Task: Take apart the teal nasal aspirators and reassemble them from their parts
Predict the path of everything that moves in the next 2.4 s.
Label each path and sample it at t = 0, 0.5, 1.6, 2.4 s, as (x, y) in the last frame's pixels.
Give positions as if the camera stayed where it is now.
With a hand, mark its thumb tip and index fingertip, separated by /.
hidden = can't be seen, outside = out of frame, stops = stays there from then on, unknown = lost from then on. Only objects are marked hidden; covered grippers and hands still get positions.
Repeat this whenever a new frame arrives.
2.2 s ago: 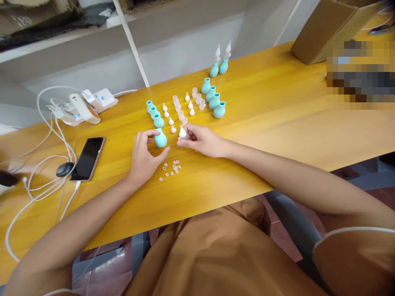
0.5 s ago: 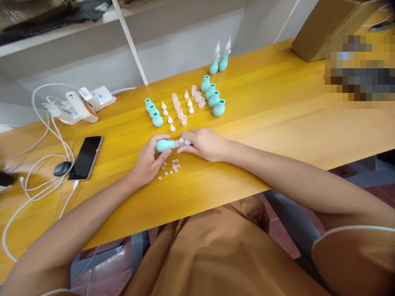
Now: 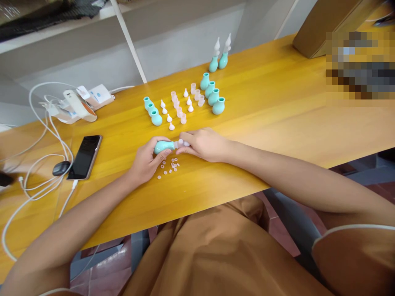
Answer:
white nozzle with clear chamber: (180, 144) (180, 146) (174, 149) (175, 150)
left hand: (171, 149)/(169, 143) (170, 149)/(170, 149) (162, 141)/(161, 159) (160, 145)/(163, 159)

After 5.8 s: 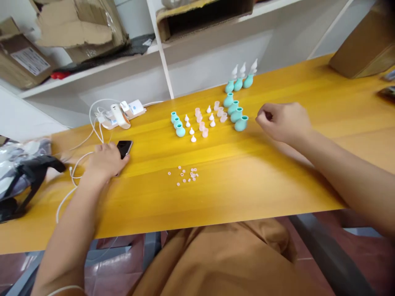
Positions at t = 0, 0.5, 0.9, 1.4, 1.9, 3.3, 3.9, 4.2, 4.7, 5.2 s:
white nozzle tip: (193, 139) (193, 139) (193, 139) (193, 139) (193, 139) (193, 139) (197, 139) (196, 140) (199, 148) (199, 150)
left hand: (128, 156)/(114, 151) (130, 156)/(118, 149) (132, 152)/(116, 144) (131, 152)/(119, 140) (130, 158)/(117, 143) (165, 132)/(168, 130) (176, 171)/(183, 167) (178, 169)/(181, 169) stops
right hand: (263, 115)/(261, 118) (260, 117)/(259, 120) (262, 117)/(260, 120) (266, 115)/(260, 119) (266, 116)/(260, 120) (226, 119)/(222, 124) (201, 141)/(197, 138) (199, 141)/(199, 140) (201, 148)/(199, 147) (192, 147)/(203, 145)

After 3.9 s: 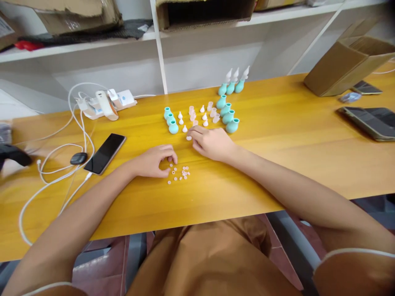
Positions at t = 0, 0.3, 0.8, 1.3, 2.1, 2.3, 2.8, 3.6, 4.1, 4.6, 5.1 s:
white nozzle tip: (189, 137) (187, 139) (190, 147) (191, 149) (192, 153) (191, 158) (191, 161) (191, 163) (191, 164) (191, 164) (195, 153)
small translucent ring: (171, 165) (172, 165) (173, 163) (174, 161) (175, 158) (186, 161) (187, 163) hidden hidden hidden hidden
left hand: (165, 170)/(173, 165) (168, 167)/(171, 167) (168, 166)/(173, 164) (169, 166)/(171, 164) (175, 160)/(173, 157) (185, 163)/(181, 161) (188, 165)/(183, 163) (188, 167)/(184, 165) (188, 167)/(185, 167) (188, 167)/(185, 167) (168, 143)/(170, 148)
right hand: (193, 140)/(188, 136) (190, 140)/(191, 139) (192, 146)/(190, 146) (184, 145)/(194, 144) (184, 140)/(197, 155) (185, 143)/(193, 160) (185, 147)/(193, 163) (185, 149)/(192, 167) (184, 151)/(188, 169) (184, 151)/(189, 169) (190, 140)/(200, 156)

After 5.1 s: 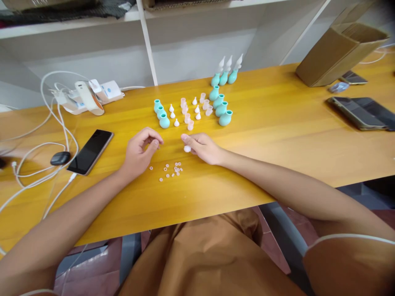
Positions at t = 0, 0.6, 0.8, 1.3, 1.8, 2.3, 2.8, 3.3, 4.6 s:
white nozzle tip: (187, 149) (198, 133) (201, 127) (196, 130) (193, 134) (178, 142) (178, 142) (178, 142) hidden
clear plastic chamber: (190, 125) (190, 125) (190, 125) (190, 126) (190, 127) (187, 130) (186, 140) (183, 146) (179, 157)
small translucent ring: (167, 165) (167, 165) (167, 165) (167, 165) (167, 165) (167, 165) (169, 167) (171, 158) (175, 157)
left hand: (158, 140)/(161, 144) (155, 142)/(158, 142) (157, 143)/(159, 142) (159, 145)/(161, 145) (162, 148)/(165, 149) (166, 167)/(171, 165) (167, 167)/(171, 167) (170, 159)/(169, 158) (177, 159)/(173, 156)
right hand: (181, 135)/(192, 151) (192, 123)/(203, 134) (197, 114)/(204, 130) (192, 118)/(197, 134) (190, 120)/(193, 135) (193, 136)/(192, 140) (188, 146)/(190, 138) (183, 152)/(182, 140) (179, 162)/(178, 151)

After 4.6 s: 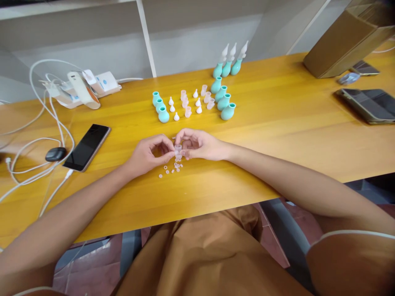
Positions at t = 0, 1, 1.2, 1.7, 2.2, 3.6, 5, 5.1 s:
white nozzle tip: hidden hidden hidden (178, 137) (182, 134) (176, 150) (177, 140) (178, 137)
clear plastic chamber: (178, 152) (178, 154) (175, 150) (164, 141) (169, 147) (169, 151) (168, 141) (170, 139)
left hand: (176, 154)/(173, 152) (177, 156)/(172, 152) (179, 163)/(172, 147) (168, 145)/(166, 140) (174, 152)/(167, 146) (174, 155)/(166, 155) (160, 130)/(163, 118) (160, 128)/(163, 114)
right hand: (179, 158)/(177, 146) (179, 159)/(177, 146) (177, 155)/(179, 144) (181, 141)/(177, 133) (180, 139)/(181, 135) (180, 153)/(179, 153) (182, 143)/(181, 142) (181, 142)/(180, 140)

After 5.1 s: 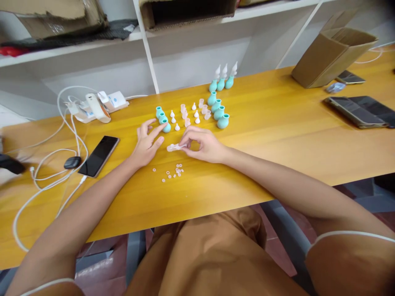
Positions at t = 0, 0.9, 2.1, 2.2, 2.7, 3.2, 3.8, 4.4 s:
teal aspirator bulb: (166, 127) (161, 132) (161, 148) (161, 149) (163, 148) (165, 151) (165, 152) (162, 148)
left hand: (163, 138)/(165, 126) (163, 139)/(165, 136) (167, 149)/(166, 144) (167, 150)/(166, 144) (168, 152)/(168, 145) (170, 154)/(169, 149) (169, 155)/(169, 149) (168, 150)/(166, 141)

